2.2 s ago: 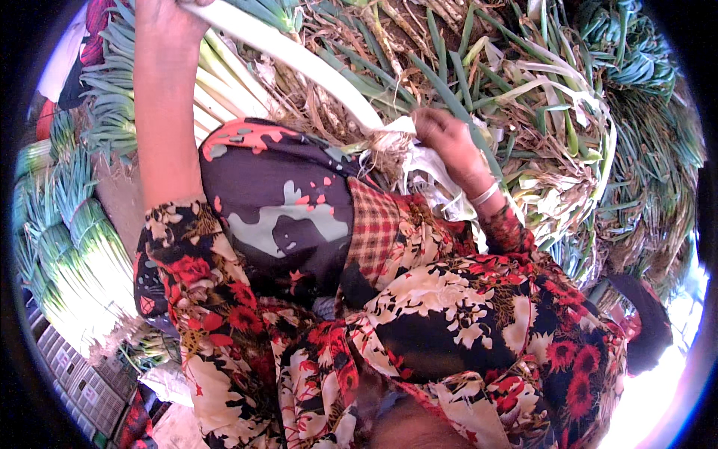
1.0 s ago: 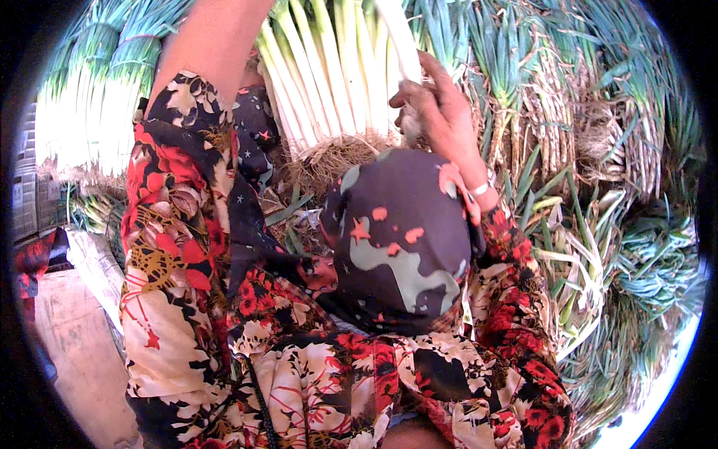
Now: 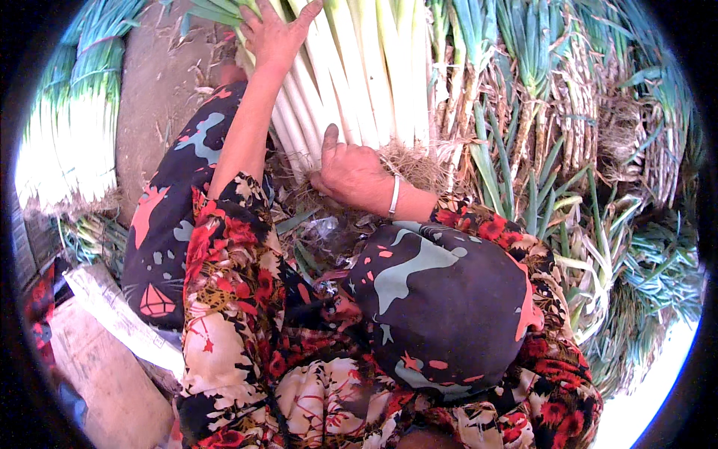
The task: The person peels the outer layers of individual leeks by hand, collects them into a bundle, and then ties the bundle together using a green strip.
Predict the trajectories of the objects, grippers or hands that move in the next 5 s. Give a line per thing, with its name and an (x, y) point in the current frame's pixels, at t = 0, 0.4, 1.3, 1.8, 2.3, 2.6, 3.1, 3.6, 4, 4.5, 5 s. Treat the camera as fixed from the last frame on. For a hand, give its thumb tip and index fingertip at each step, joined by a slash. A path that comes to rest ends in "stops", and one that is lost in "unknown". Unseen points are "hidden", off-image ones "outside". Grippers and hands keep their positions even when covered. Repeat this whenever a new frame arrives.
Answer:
green tying strip: hidden hidden hidden hidden hidden (464, 72) (333, 86) (332, 88) (378, 72) (357, 113) (345, 133)
left hand: (317, 7)/outside (317, 9)/outside (328, 33)/(257, 19) (319, 34)/(249, 19) (322, 38)/(252, 21) (320, 39)/(245, 24) (274, 39)/(249, 31) (267, 136)/(274, 141) (313, 153)/(312, 153) (344, 144)/(338, 144) (339, 145)/(342, 137)
right hand: (314, 177)/(336, 127) (403, 130)/(413, 128) (443, 159)/(440, 151) (436, 172)/(434, 156) (419, 74)/(424, 84) (480, 44)/(469, 46) (354, 86)/(361, 105) (357, 85)/(366, 101) (421, 81)/(421, 106) (370, 109)/(368, 131) (352, 139)/(353, 145)

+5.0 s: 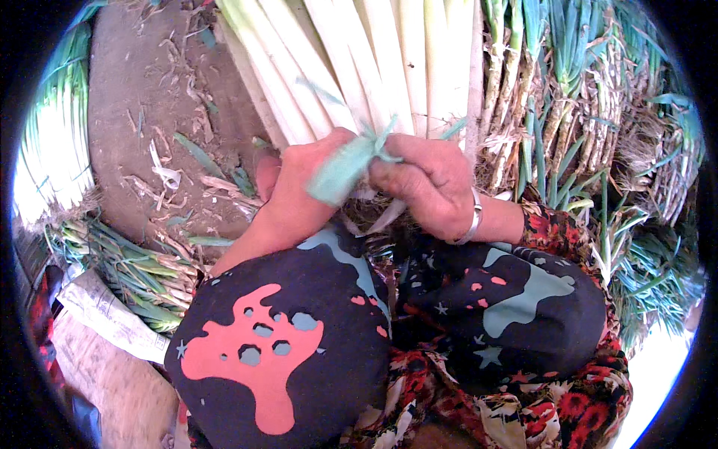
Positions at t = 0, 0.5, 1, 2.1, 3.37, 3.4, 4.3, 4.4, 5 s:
green tying strip: (368, 148) (282, 181) (390, 119) (368, 116) (372, 125) (371, 116) (377, 139) (378, 134) (391, 121)
bundle of peeled leeks: (365, 56) (365, 56) (365, 56) (365, 56) (365, 56) (365, 56) (365, 56) (365, 56) (369, 72)
left hand: (356, 160)/(361, 148) (398, 137)/(390, 125) (398, 131)/(387, 130) (377, 115)/(364, 133) (378, 119)/(365, 133) (377, 117)/(364, 133) (366, 149)/(370, 133) (346, 139)/(348, 128) (304, 140)/(305, 184)
right hand: (385, 170)/(382, 171) (324, 186)/(317, 160) (477, 146)/(477, 139) (447, 153)/(450, 165) (445, 149)/(453, 144) (444, 145)/(452, 141) (432, 70)/(445, 108) (440, 71)/(464, 112) (457, 87)/(499, 130)

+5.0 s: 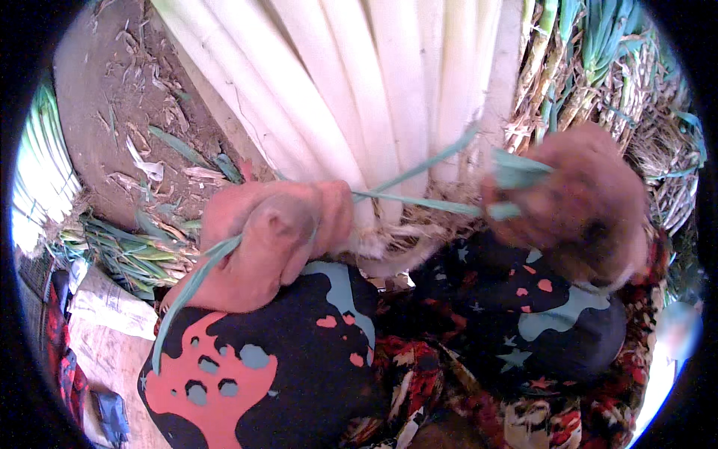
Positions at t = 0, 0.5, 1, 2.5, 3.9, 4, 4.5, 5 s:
green tying strip: (387, 194) (362, 175) (356, 206) (361, 173) (363, 170) (349, 168) (377, 160) (367, 175)
bundle of peeled leeks: (359, 67) (326, 57) (327, 98) (363, 86) (314, 98) (323, 104) (349, 99) (349, 99)
left hand: (277, 232)/(288, 255) (279, 117)/(283, 174) (278, 107)/(289, 174) (371, 120)/(329, 180) (318, 173)/(324, 188) (282, 145)/(291, 182) (361, 174)/(355, 150) (351, 178)/(353, 168)
right hand: (486, 146)/(524, 200) (435, 132)/(468, 167) (413, 274)/(388, 245) (309, 268)/(324, 255) (400, 147)/(411, 147) (405, 143)/(411, 146) (399, 151)/(396, 152) (327, 93)/(369, 68)

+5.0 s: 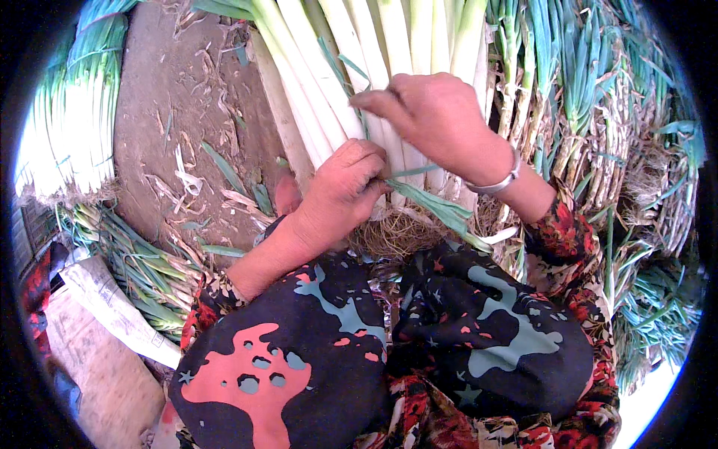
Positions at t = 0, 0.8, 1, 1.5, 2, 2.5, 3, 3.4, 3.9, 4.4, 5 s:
green tying strip: (393, 180) (387, 170) (392, 167) (404, 165) (409, 165) (401, 161) (383, 166) (390, 168) (371, 163) (366, 183) (484, 129)
left hand: (379, 188)/(383, 175) (359, 162)/(353, 156) (365, 170)/(359, 160) (384, 182)/(383, 165) (396, 185)/(387, 166) (379, 161)/(370, 160) (354, 162)/(342, 164) (374, 169)/(371, 163) (365, 170)/(358, 169) (354, 193)/(344, 175) (282, 122)/(282, 123)
right hand: (373, 109)/(400, 103) (466, 123)/(462, 135) (462, 120)/(456, 132) (459, 118)/(453, 131) (458, 116)/(451, 126) (458, 118)/(451, 128) (471, 110)/(451, 113) (452, 82)/(441, 95) (388, 182)/(393, 169) (384, 198)/(396, 182) (544, 80)/(539, 98)

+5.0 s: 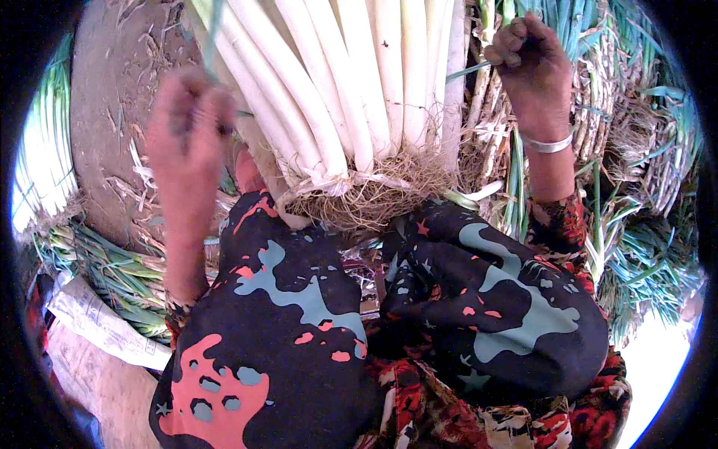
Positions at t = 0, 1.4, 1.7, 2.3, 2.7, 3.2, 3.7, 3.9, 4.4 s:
green tying strip: (466, 71) (363, 109) (372, 112) (368, 92) (383, 79) (369, 110) (410, 104) (399, 102) (407, 103)
bundle of peeled leeks: (342, 62) (342, 62) (342, 62) (342, 62) (360, 21) (353, 39) stops
left hand: (217, 90)/(217, 91) (355, 132)/(355, 117) (347, 133)/(353, 108) (351, 53)/(379, 113) (338, 77)/(295, 124) (325, 94)/(316, 75) (363, 30)/(367, 97) (352, 58)/(326, 69) (398, 88)/(373, 146)
right hand: (532, 21)/(526, 40) (395, 99)/(387, 66) (400, 79)/(375, 87) (426, 41)/(458, 79) (472, 23)/(522, 74) (431, 52)/(462, 85) stops

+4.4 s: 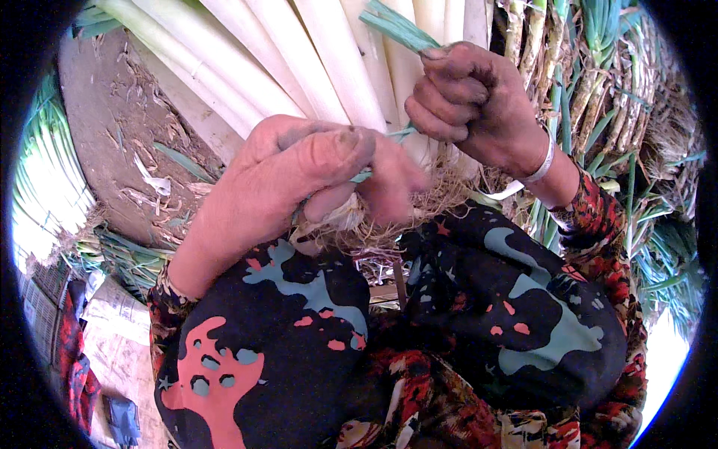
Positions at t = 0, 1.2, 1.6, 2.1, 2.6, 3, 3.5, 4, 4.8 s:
green tying strip: (398, 135) (333, 144) (328, 153) (403, 111) (246, 182) (283, 156) (401, 114) (259, 181) (359, 139)
bundle of peeled leeks: (320, 56) (289, 42) (310, 56) (302, 21) (266, 27) (286, 31) (303, 10) (252, 47) (311, 44)
left hand: (366, 151)/(352, 204) (253, 94)/(260, 175) (353, 88)/(304, 160) (397, 156)/(358, 145) (397, 169)/(390, 154) (378, 173)/(357, 170) (406, 111)/(358, 122) (379, 167)/(387, 155) (321, 98)/(325, 132)
right hand: (433, 46)/(487, 93) (444, 209)/(460, 198) (296, 280)/(317, 272) (190, 167)/(205, 166) (259, 211)/(276, 174) (340, 59)/(378, 60) (250, 195)/(236, 175) (268, 232)/(273, 196) (413, 149)/(401, 153)

